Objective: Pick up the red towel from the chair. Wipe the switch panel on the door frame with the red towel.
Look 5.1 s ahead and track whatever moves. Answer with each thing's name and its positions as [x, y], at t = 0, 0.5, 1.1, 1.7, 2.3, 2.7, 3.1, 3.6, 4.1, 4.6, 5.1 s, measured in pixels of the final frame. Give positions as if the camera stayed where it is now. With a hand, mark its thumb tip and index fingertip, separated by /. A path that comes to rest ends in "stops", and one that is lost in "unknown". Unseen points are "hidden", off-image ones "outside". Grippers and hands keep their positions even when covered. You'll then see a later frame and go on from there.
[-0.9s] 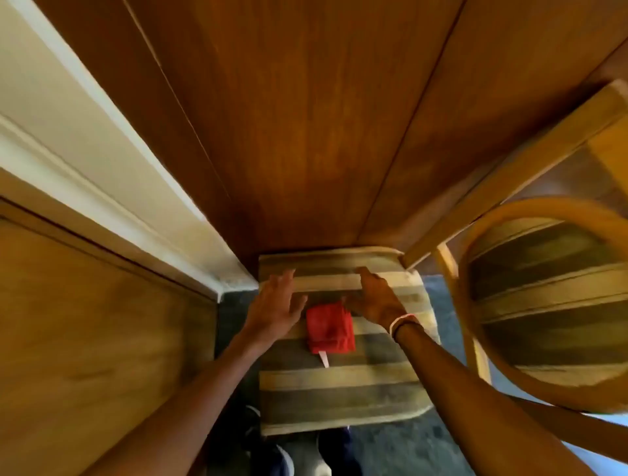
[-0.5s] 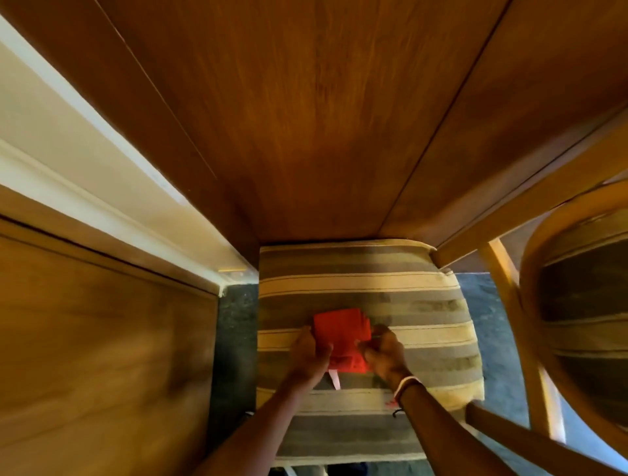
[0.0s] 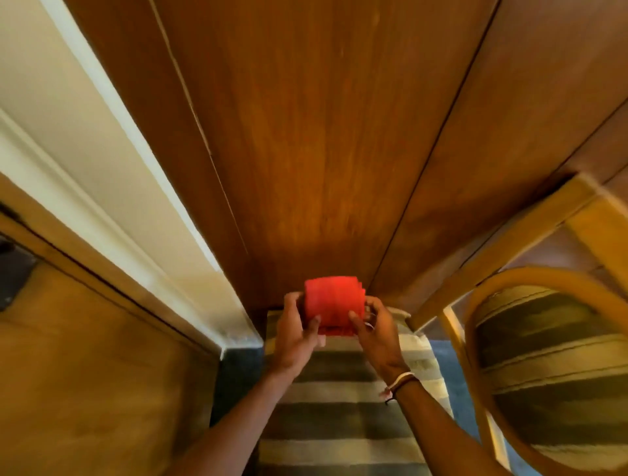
folded red towel: [335, 304] outside hidden hidden hidden hidden hidden hidden hidden hidden hidden
left hand: [325, 314]/[312, 299] [177, 59]/outside unknown
right hand: [348, 313]/[354, 299] [279, 56]/[284, 2] unknown

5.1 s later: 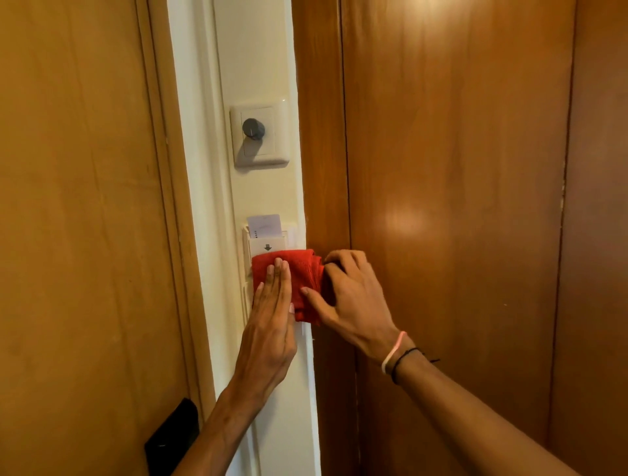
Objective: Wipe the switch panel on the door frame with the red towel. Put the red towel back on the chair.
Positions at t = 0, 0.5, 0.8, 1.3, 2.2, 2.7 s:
folded red towel: [289, 284] [392, 274] [451, 326] outside outside outside
left hand: [292, 305]/[284, 268] [360, 283]/[320, 246] [428, 329]/[427, 322] outside outside outside
right hand: [304, 284]/[323, 270] [416, 274]/[417, 269] [474, 323]/[477, 329] outside outside outside

